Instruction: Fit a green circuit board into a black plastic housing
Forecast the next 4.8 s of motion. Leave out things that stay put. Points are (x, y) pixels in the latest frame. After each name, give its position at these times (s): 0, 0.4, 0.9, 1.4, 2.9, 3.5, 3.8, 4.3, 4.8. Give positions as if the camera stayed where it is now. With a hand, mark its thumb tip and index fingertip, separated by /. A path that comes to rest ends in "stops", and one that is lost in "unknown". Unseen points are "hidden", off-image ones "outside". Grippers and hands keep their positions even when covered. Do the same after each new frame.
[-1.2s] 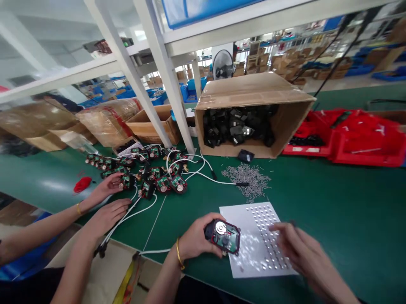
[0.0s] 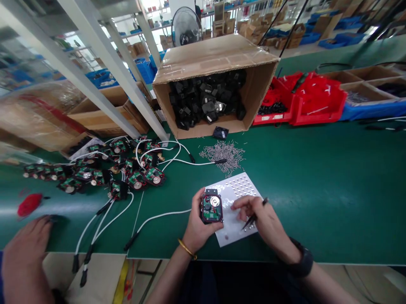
metal tweezers: (255, 215) (277, 213) (274, 227) (277, 224) (279, 225) (252, 196) (245, 201) stops
small silver metal disc: hidden hidden hidden hidden (249, 223) (229, 197) (215, 206) stops
left hand: (225, 225)/(204, 190) (209, 213)/(206, 198) (219, 225)/(211, 200) (221, 226)/(213, 201) (217, 225)/(203, 195) (229, 220)/(212, 191) (225, 221)/(210, 193) unknown
right hand: (256, 195)/(237, 210) (275, 203)/(261, 203) (256, 222)/(259, 223) (259, 221)/(258, 223) (260, 222)/(261, 222) (245, 192)/(242, 195) (237, 198)/(237, 200) stops

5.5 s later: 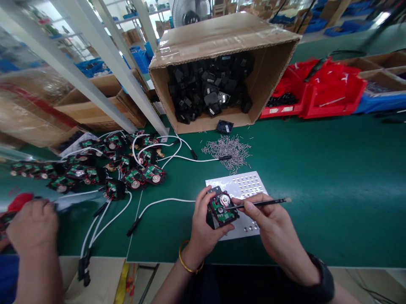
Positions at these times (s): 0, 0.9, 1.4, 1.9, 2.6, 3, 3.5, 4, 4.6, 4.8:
black housing with green circuit board and white cable: (223, 208) (223, 207) (221, 204) (222, 204) (219, 203) (228, 210) (245, 216) (232, 205) (235, 203) (236, 203)
black plastic cover: (224, 127) (224, 127) (223, 126) (237, 127) (305, 209) (304, 199) (255, 208) (234, 201) stops
metal tweezers: (257, 204) (257, 203) (235, 122) hidden hidden hidden hidden (257, 206) (252, 208) (252, 206)
left hand: (234, 226)/(216, 195) (229, 225)/(213, 201) (220, 209)/(218, 194) (223, 212)/(205, 188) (227, 210)/(208, 191) (238, 226)/(218, 194) (257, 235)/(246, 198) (246, 226)/(225, 191) (227, 189)/(233, 188) (227, 188)/(231, 189)
right hand: (245, 203)/(244, 204) (243, 204)/(241, 205) (226, 123)/(226, 130) (242, 128)/(243, 128) (344, 227)/(318, 192) (313, 197)/(288, 189) (267, 218)/(252, 199) (242, 215)/(235, 200) (232, 214)/(233, 197) (228, 213)/(233, 198)

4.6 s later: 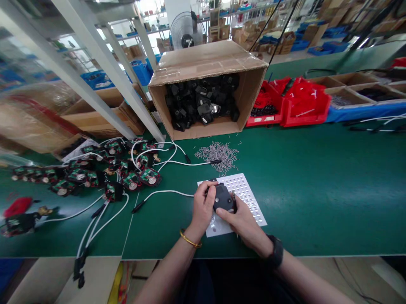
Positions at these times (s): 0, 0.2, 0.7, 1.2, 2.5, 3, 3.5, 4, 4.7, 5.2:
black housing with green circuit board and white cable: (220, 198) (221, 199) (215, 196) (214, 203) (215, 200) (243, 260) (247, 293) (248, 300) (248, 287) (249, 303)
black plastic cover: (223, 198) (223, 198) (216, 194) (216, 202) (221, 195) (245, 250) (247, 281) (249, 289) (251, 278) (250, 293)
metal tweezers: (235, 203) (235, 201) (230, 198) (229, 202) (235, 189) hidden hidden hidden hidden hidden
left hand: (213, 186)/(219, 186) (213, 186)/(217, 187) (209, 189)/(209, 187) (208, 200)/(202, 185) (217, 203)/(212, 184) (242, 270)/(236, 240) (241, 296)/(238, 264) (243, 302)/(242, 270) (243, 287)/(246, 263) outside/(245, 271)
right hand: (217, 208)/(220, 194) (214, 208)/(220, 195) (209, 207)/(217, 193) (211, 218)/(217, 196) (227, 194)/(228, 201) (250, 271)/(238, 239) outside/(239, 262) outside/(242, 276) (258, 283)/(243, 259) outside/(243, 274)

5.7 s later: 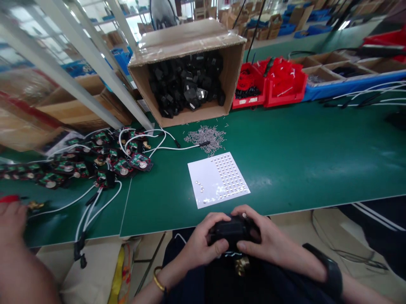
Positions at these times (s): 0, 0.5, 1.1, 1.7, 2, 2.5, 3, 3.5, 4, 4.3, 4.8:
black housing with green circuit board and white cable: (232, 237) (216, 176) (217, 169) (227, 178) (226, 185) (228, 189) (226, 189) (205, 172) (225, 190) (228, 190) (200, 174)
black plastic cover: (233, 228) (216, 170) (219, 162) (230, 173) (227, 181) (228, 185) (226, 185) (206, 164) (230, 186) (236, 186) (261, 172)
left hand: (229, 246)/(230, 222) (212, 176)/(214, 166) (217, 171)/(215, 158) (223, 189)/(219, 161) (235, 199)/(221, 175) (236, 199)/(224, 181) (234, 198)/(225, 176) (209, 172)/(206, 163) (225, 199)/(220, 178) (222, 196)/(216, 177) (209, 185)/(193, 165)
right hand: (238, 244)/(231, 217) (219, 179)/(219, 165) (221, 165)/(219, 159) (227, 173)/(230, 169) (228, 179)/(222, 171) (231, 183)/(227, 175) (226, 188)/(225, 176) (227, 161)/(223, 153) (224, 194)/(221, 177) (237, 189)/(236, 172) (253, 177)/(260, 160)

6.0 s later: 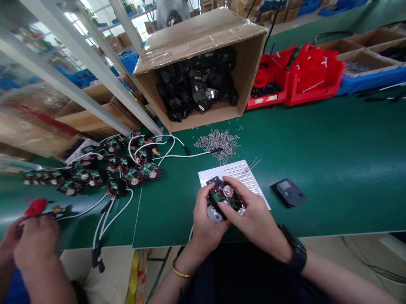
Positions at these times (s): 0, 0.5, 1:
left hand: (233, 215)/(212, 186) (229, 212)/(203, 182) (230, 211)/(207, 182)
right hand: (222, 202)/(222, 178) (275, 188)/(268, 176) (279, 195)/(279, 178)

